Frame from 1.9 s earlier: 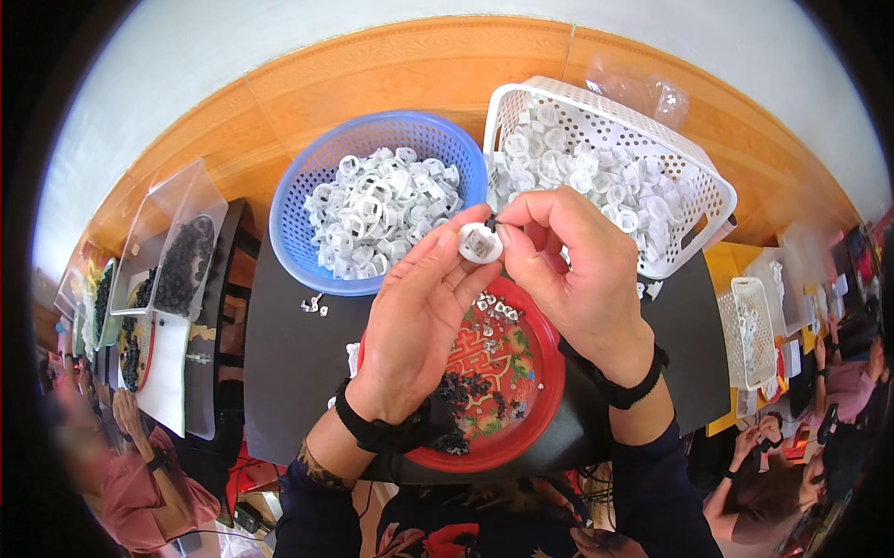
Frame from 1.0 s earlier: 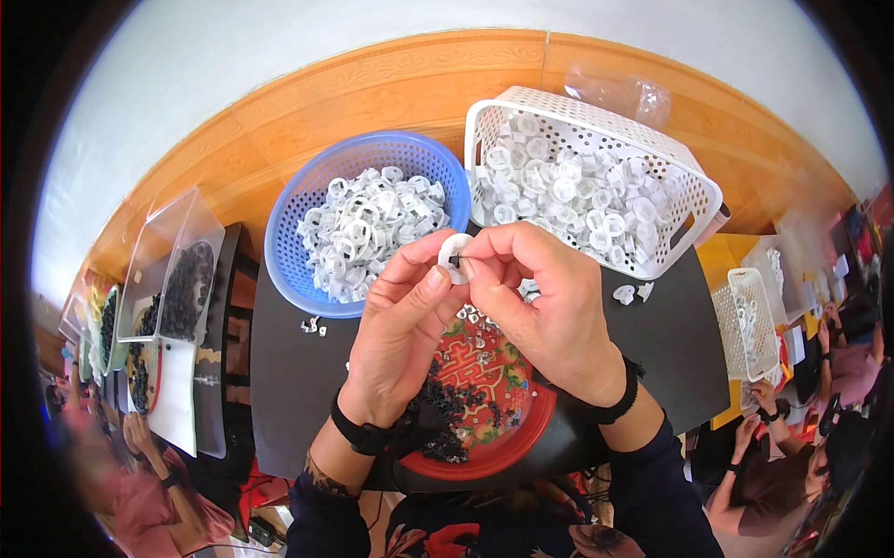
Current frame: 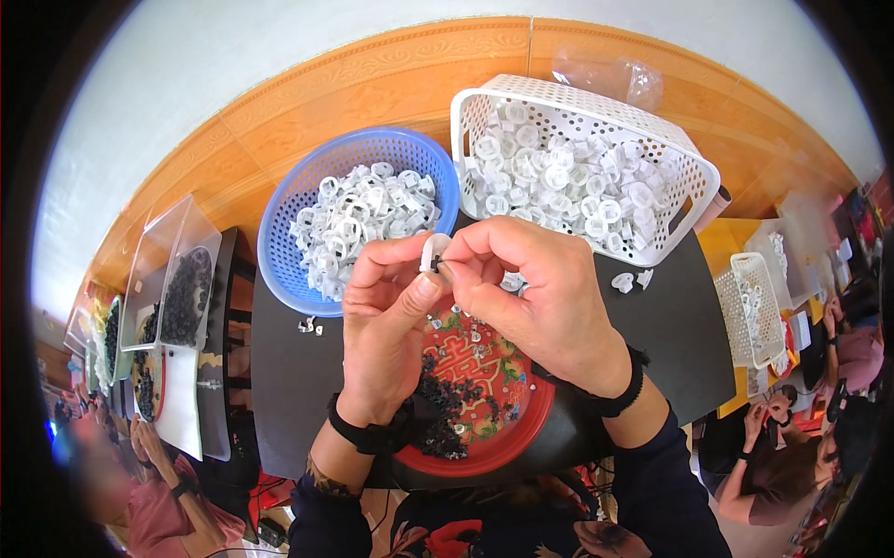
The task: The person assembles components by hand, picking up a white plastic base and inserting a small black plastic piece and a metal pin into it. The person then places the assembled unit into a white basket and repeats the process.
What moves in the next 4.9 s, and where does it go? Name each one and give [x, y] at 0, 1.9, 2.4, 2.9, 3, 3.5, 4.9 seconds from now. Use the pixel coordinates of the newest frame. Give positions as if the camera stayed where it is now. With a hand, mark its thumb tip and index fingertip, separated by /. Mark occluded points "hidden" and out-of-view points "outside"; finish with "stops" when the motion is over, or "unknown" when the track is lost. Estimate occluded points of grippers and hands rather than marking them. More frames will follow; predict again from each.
white round plastic base: hidden [517, 281] [486, 362] [475, 400] [481, 408] [487, 455] [407, 443]
left hand: [432, 283]/[420, 241] [419, 263]/[453, 250] [466, 362]/[465, 349] [458, 412]/[458, 405] [464, 419]/[464, 413] [468, 462]/[471, 417] [402, 453]/[399, 428]
right hand: [454, 276]/[455, 258] [525, 269]/[513, 231] [524, 344]/[510, 317] [492, 396]/[480, 384] [495, 403]/[481, 392] [492, 442]/[485, 433] [494, 332]/[496, 326]

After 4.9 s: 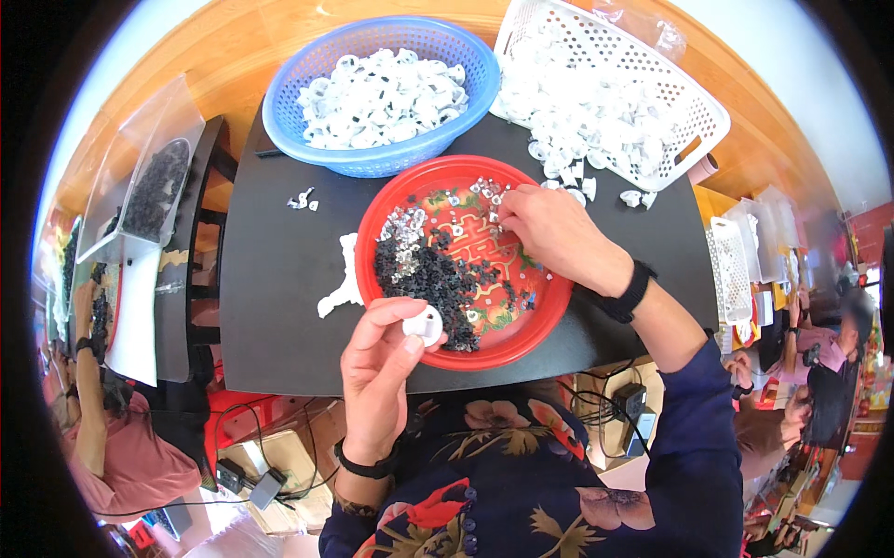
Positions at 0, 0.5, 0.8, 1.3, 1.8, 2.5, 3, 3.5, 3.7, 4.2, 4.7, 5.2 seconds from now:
white round plastic base: [423, 325] [469, 282] [470, 287] [476, 282] [468, 271] [475, 272] [466, 280] [433, 277] [433, 278] [449, 283] [442, 285] [446, 293]
left hand: [415, 339]/[416, 305] [469, 281]/[471, 266] [473, 282]/[470, 274] [456, 277]/[466, 254] [448, 277]/[460, 243] [449, 268]/[461, 234] [456, 281]/[462, 249] [418, 278]/[427, 247] [417, 279]/[425, 246] [451, 287]/[453, 259] [439, 281]/[447, 264] [457, 292]/[463, 278]
right hand: [509, 222]/[510, 218] [490, 265]/[480, 266] [491, 263]/[486, 254] [498, 261]/[502, 254] [492, 280]/[488, 273] [481, 294]/[482, 249] [476, 303]/[479, 259] [542, 270]/[541, 251] [537, 282]/[531, 277] [511, 283]/[508, 278] [526, 288]/[524, 282] [513, 296]/[514, 289]

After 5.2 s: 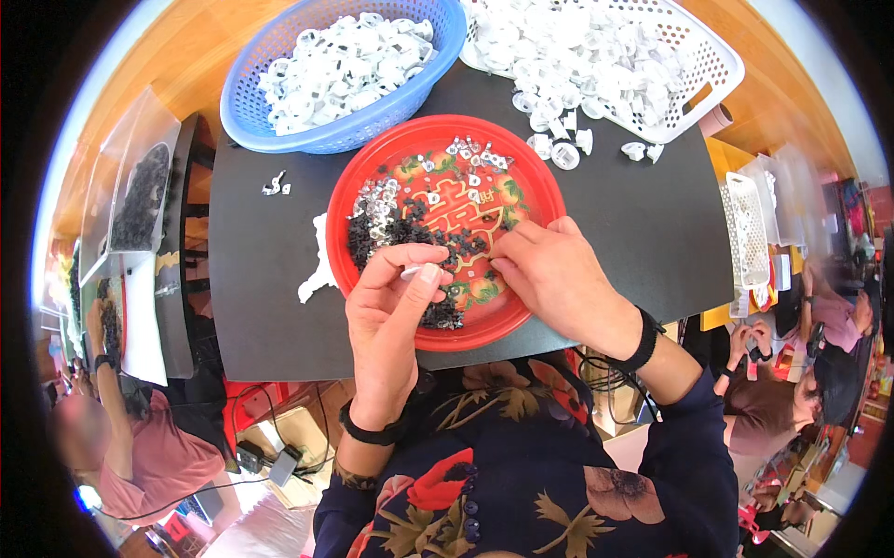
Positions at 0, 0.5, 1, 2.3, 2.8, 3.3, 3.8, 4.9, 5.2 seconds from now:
white round plastic base: [418, 272] [438, 280] [459, 292] [466, 267] [462, 264] [460, 262] [467, 268] hidden hidden
white round plastic base: [564, 155] [564, 155] [564, 155] [564, 155] [564, 155] [564, 155] [564, 155] [566, 156] [553, 176]
left hand: [430, 270]/[436, 254] [462, 279]/[462, 265] [449, 272]/[467, 269] [443, 266]/[470, 236] [444, 273]/[456, 236] [455, 279]/[456, 241] [472, 289]/[467, 252] [458, 291]/[464, 258] [468, 292]/[466, 244]
right hand: [500, 266]/[502, 258] [481, 269]/[475, 273] [492, 284]/[480, 260] [484, 280]/[492, 267] [482, 280]/[493, 266] [480, 285]/[486, 269] [483, 283]/[484, 274] [571, 150]/[575, 143] [560, 170]/[554, 166]

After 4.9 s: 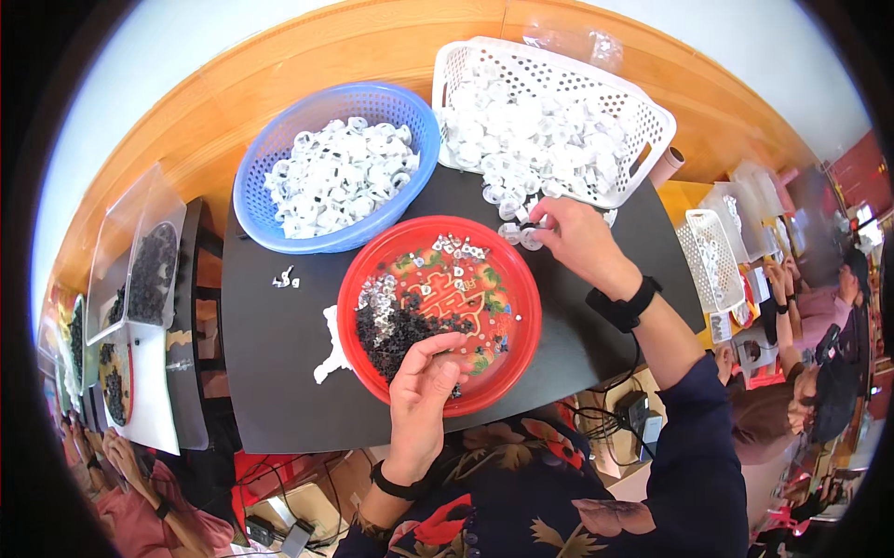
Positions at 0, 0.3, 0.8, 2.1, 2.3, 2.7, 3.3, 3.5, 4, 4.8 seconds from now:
white round plastic base: [532, 237] [521, 258] [464, 325] [383, 309] [416, 269] [449, 220] [458, 183] [453, 179] [421, 165] [429, 174]
metal pin with white head: hidden hidden hidden [448, 275] [420, 238] [436, 192] [447, 162] [443, 156] [442, 160] [434, 156]
left hand: [454, 364]/[456, 337] [463, 363]/[457, 324] [452, 340]/[450, 301] [356, 312]/[370, 284] [387, 264]/[405, 242] [417, 210]/[428, 193] [432, 175]/[441, 168] [432, 172]/[442, 164] [424, 169]/[420, 153] [425, 176]/[428, 169]
right hand: [536, 230]/[539, 223] [527, 252]/[523, 249] [486, 309]/[478, 302] [457, 278]/[455, 273] [431, 245]/[422, 238] [443, 199]/[436, 182] [462, 158]/[448, 154] [462, 150]/[451, 164] [460, 153]/[443, 160] [458, 159]/[456, 152]

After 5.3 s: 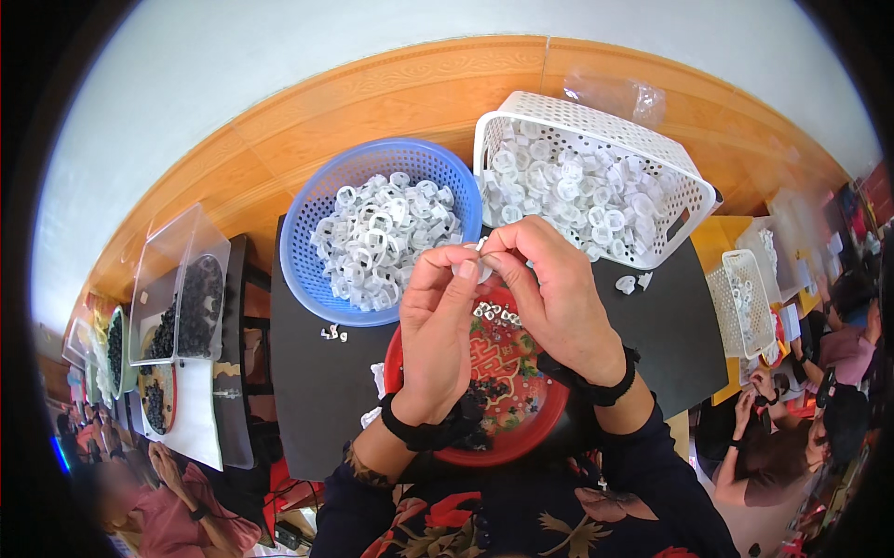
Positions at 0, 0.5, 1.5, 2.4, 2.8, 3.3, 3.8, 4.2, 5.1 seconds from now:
white round plastic base: [479, 268] [477, 270] [486, 277] [483, 267] [491, 259] [482, 257] [489, 264] [454, 329] [471, 405]
metal pin with white head: [482, 246] [481, 246] [499, 259] [493, 242] [501, 238] hidden hidden hidden hidden
left hand: [463, 268]/[470, 256] [452, 266]/[468, 254] [471, 270]/[486, 266] [469, 270]/[480, 243] [485, 271]/[474, 221] [491, 282]/[468, 234] [481, 280]/[477, 231] [445, 350]/[442, 296] [451, 415]/[460, 379]
right hand: [500, 256]/[496, 251] [493, 262]/[494, 256] [507, 250]/[499, 252] [509, 253]/[516, 248] [517, 245]/[523, 241] [504, 273]/[504, 263] [506, 270]/[511, 246] [470, 324]/[471, 310] [487, 397]/[484, 385]

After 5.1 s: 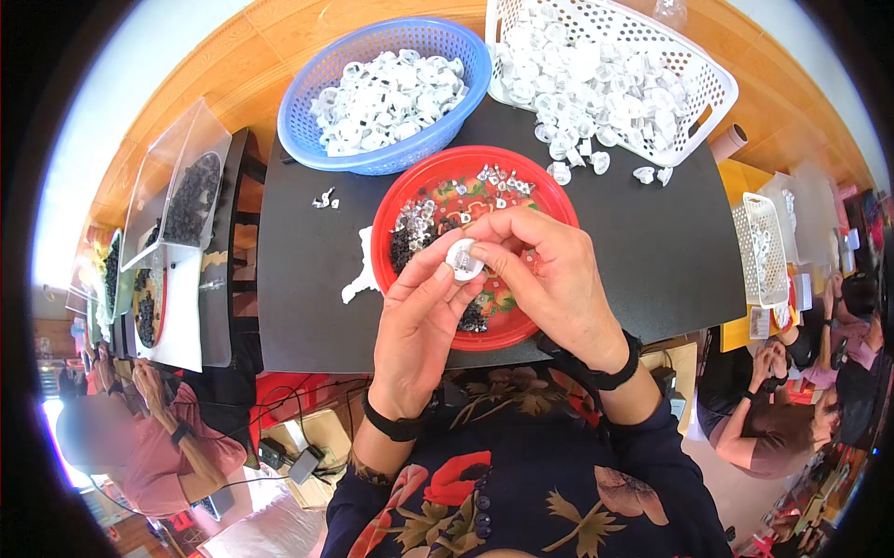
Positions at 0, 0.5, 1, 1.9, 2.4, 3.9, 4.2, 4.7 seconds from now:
white round plastic base: [465, 259] [456, 262] [457, 274] [468, 285] [477, 290] [453, 294] [472, 308] [480, 343]
small black plastic piece: hidden hidden hidden hidden hidden hidden [501, 296] [504, 331]
left hand: [440, 269]/[455, 231] [452, 290]/[445, 245] [450, 296]/[441, 265] [459, 307]/[454, 283] [463, 306]/[460, 278] [457, 297]/[457, 277] [489, 310]/[489, 292] [498, 340]/[497, 326]
right hand: [485, 248]/[482, 234] [472, 278]/[480, 269] [467, 294]/[484, 281] [478, 301]/[489, 288] [487, 293]/[491, 284] [517, 271]/[523, 266] [512, 294]/[510, 295] [518, 338]/[510, 332]

